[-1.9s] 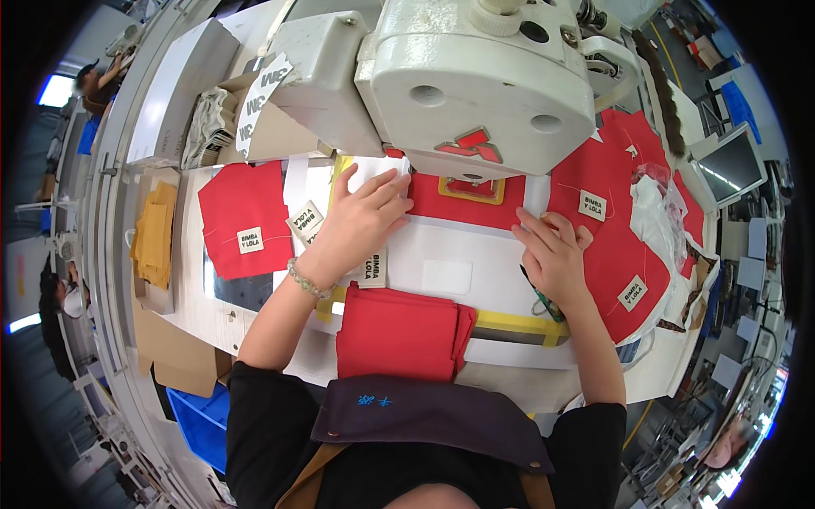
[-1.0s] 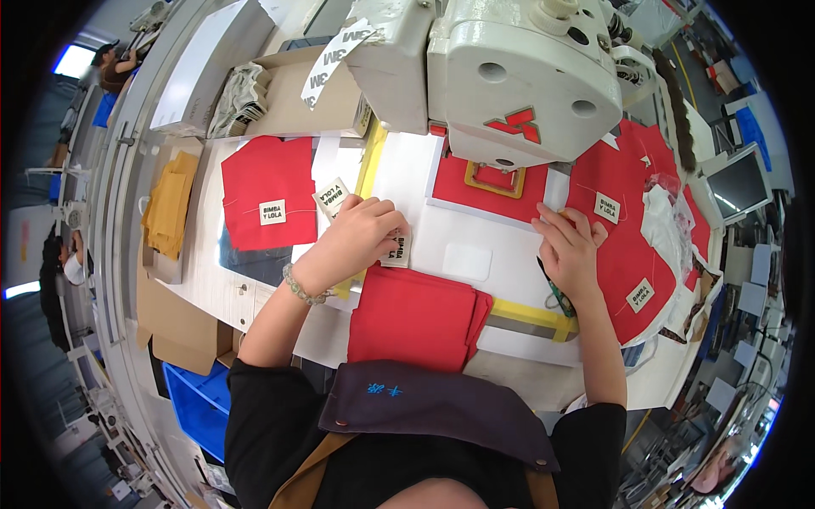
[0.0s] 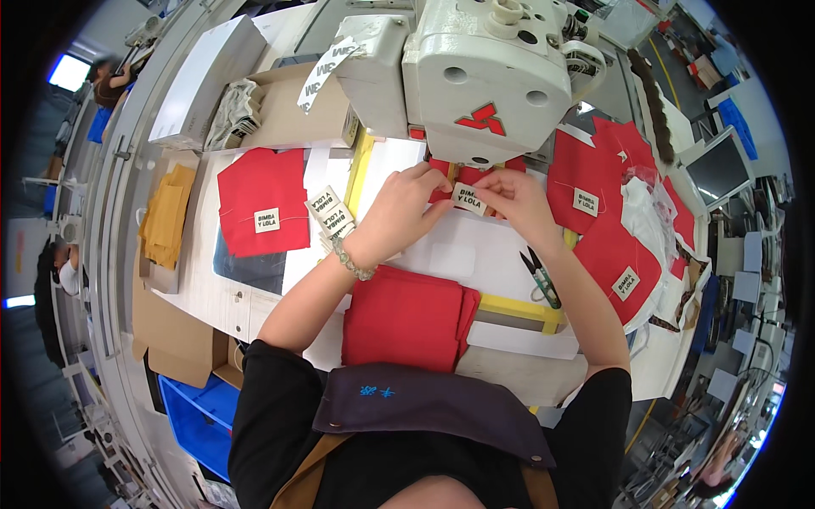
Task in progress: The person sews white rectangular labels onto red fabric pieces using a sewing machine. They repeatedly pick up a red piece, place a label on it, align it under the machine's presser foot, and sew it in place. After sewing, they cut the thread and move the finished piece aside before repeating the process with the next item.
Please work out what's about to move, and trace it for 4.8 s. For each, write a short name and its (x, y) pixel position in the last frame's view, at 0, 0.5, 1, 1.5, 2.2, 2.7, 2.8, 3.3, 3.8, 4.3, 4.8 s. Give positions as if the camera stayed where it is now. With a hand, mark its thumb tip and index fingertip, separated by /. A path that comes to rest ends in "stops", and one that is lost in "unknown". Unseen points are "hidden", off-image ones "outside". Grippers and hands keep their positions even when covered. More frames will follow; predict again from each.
white Bimba y Lola label: (470, 199) (473, 177) (475, 176) (476, 176) (473, 177) (473, 178) (472, 177) (473, 178) (473, 179) (473, 180) hidden
left hand: (448, 209)/(446, 193) (451, 226)/(464, 186) (464, 230)/(469, 184) (467, 224)/(476, 185) (452, 229)/(456, 179) (454, 214)/(442, 162) (454, 214)/(444, 163) (454, 213)/(444, 166) (456, 212)/(443, 166) (455, 212)/(441, 168) (450, 198)/(438, 159)
right hand: (477, 193)/(476, 192) (477, 167)/(480, 168) (481, 167)/(482, 156) (498, 210)/(495, 195) (489, 211)/(480, 183) (488, 215)/(472, 184) (489, 215)/(473, 184) (481, 208)/(471, 184) (491, 215)/(477, 186) (490, 215)/(474, 188) (488, 201)/(472, 174)

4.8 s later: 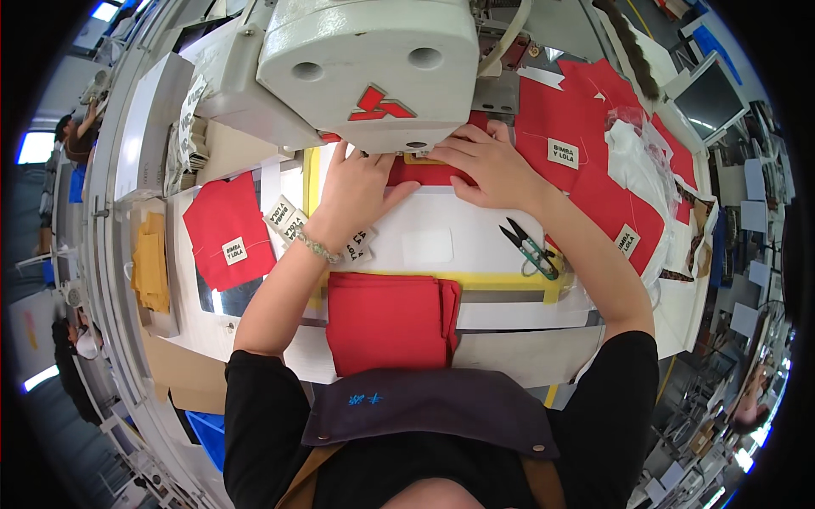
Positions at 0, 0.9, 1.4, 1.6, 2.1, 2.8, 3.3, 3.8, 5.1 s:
white Bimba y Lola label: hidden hidden (403, 159) (403, 159) (425, 164) (411, 158) (414, 163) (415, 161) (417, 151)
left hand: (413, 184)/(391, 144) (412, 180)/(387, 156) (384, 195)/(368, 150) (381, 190)/(378, 157) (400, 181)/(420, 166) (390, 180)/(400, 168) (401, 182)/(414, 169) (397, 181)/(411, 165) (384, 163)/(390, 153)
right hand: (457, 178)/(432, 152) (471, 186)/(458, 168) (456, 213)/(446, 190) (459, 215)/(450, 192) (463, 207)/(459, 189) (456, 190)/(448, 176) (456, 190)/(450, 176) (452, 187)/(445, 178) (444, 173)/(447, 164)

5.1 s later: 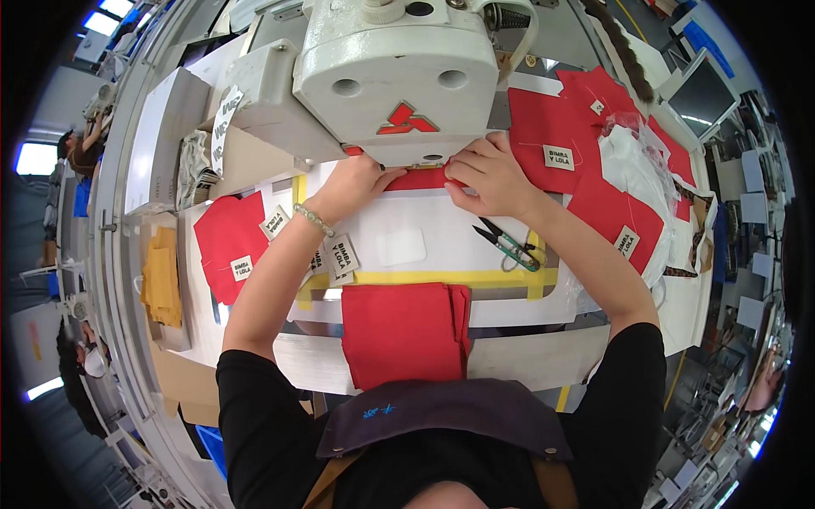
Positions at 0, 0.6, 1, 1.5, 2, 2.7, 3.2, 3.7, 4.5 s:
red fabric piece: (420, 173) (420, 173) (440, 183) (442, 177) (436, 209) (432, 210) (344, 228) (317, 209) (245, 243)
white Bimba y Lola label: (424, 164) (436, 166) (443, 168) (444, 167) (440, 215) (434, 213) (357, 241) (313, 245) (256, 252)
green and black thread snips: (508, 244) (508, 244) (508, 244) (508, 244) (528, 240) (553, 235) (441, 199) (446, 201) (539, 254)
left hand: (392, 177)/(398, 166) (382, 191)/(376, 175) (398, 207)/(408, 195) (412, 210)/(416, 199) (401, 261)/(411, 246) (387, 254)/(397, 235) (337, 301)/(346, 286) (293, 230)/(292, 218) (332, 253)/(328, 246)
right hand: (450, 185)/(453, 176) (476, 187)/(470, 185) (503, 202)/(494, 196) (502, 190)/(498, 186) (501, 258)/(498, 247) (541, 240)/(552, 232) (452, 206)/(440, 182) (450, 209)/(447, 184) (531, 258)/(546, 233)

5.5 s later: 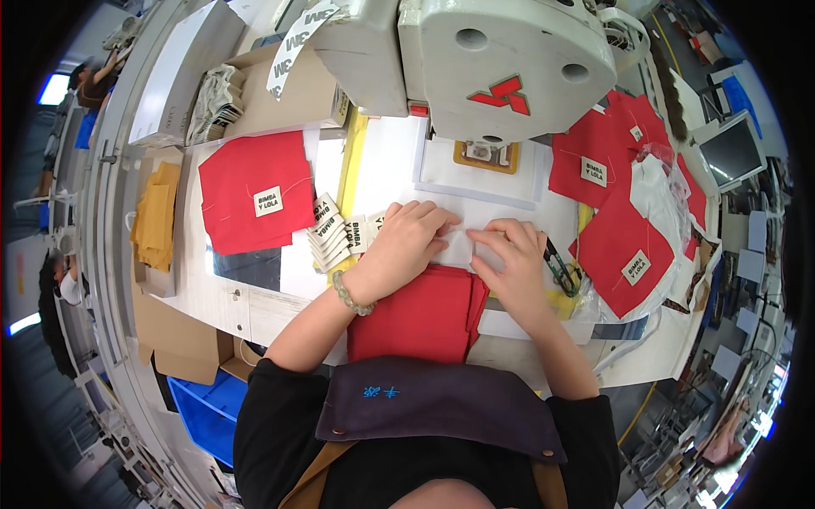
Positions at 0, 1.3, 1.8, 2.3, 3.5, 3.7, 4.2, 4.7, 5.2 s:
red fabric piece: (410, 316) (410, 316) (410, 316) (410, 316) (414, 312) (414, 313) (528, 251) (572, 191) (544, 174)
small translucent white backing sheet: (456, 242) (484, 217) (490, 183) (487, 156) (486, 152) (486, 152) (486, 152) (486, 152) hidden
left hand: (440, 245)/(452, 234) (463, 225)/(466, 219) (471, 222)/(487, 183) (497, 222)/(499, 169) (426, 297)/(432, 290) (421, 300)/(430, 291) (523, 296)/(542, 265) (502, 240)/(518, 225) (479, 210)/(496, 196)
right hand: (476, 258)/(476, 240) (503, 224)/(499, 214) (501, 227)/(498, 196) (497, 222)/(496, 187) (501, 301)/(496, 280) (491, 321)/(489, 302) (543, 285)/(557, 242) (578, 237)/(593, 187) (560, 198)/(570, 147)

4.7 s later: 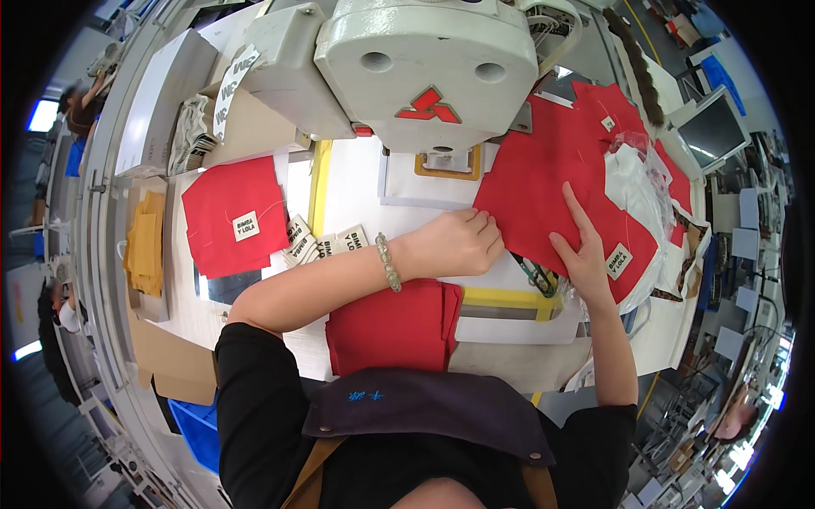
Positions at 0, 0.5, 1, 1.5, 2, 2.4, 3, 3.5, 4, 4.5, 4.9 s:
red fabric piece: (541, 191) (510, 177) (448, 173) stops
left hand: (474, 246)/(490, 230) (449, 219)/(464, 203) (402, 197)/(411, 180) (392, 207)/(387, 189) (390, 210)/(388, 193) (391, 209)/(391, 183) (392, 209)/(391, 190) (388, 207)/(387, 198) stops
right hand: (554, 236)/(564, 184) (531, 199)/(537, 145) (496, 212)/(489, 189) (491, 217)/(486, 199) (493, 219)/(488, 201) (496, 217)/(492, 205) (497, 218)/(493, 203) (504, 221)/(502, 206) (518, 207)/(505, 198) (514, 222)/(494, 203) (513, 215)/(495, 189)

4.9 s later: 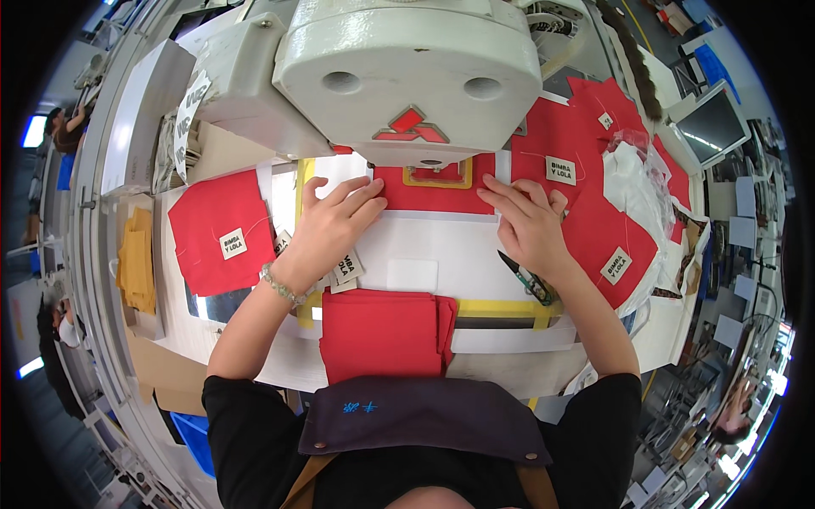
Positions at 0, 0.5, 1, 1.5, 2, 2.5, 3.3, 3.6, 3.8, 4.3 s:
white Bimba y Lola label: (346, 267) (346, 267) (346, 267) (404, 246) (437, 172) (440, 172) (432, 168) (435, 168) (436, 168) (441, 170)
left hand: (371, 217)/(377, 204) (362, 219)/(375, 204) (347, 235)/(358, 217) (389, 233)/(386, 231) (417, 222)/(424, 181) (434, 232)/(432, 178) (422, 219)/(401, 155) (426, 218)/(401, 157) stops
right hand: (507, 220)/(487, 194) (507, 222)/(488, 195) (509, 218)/(491, 192) (448, 247)/(449, 213) (454, 159)/(453, 154) (449, 152)/(451, 138) (456, 201)/(438, 177) (456, 197)/(435, 175) (458, 197)/(435, 177) (472, 194)/(449, 175)

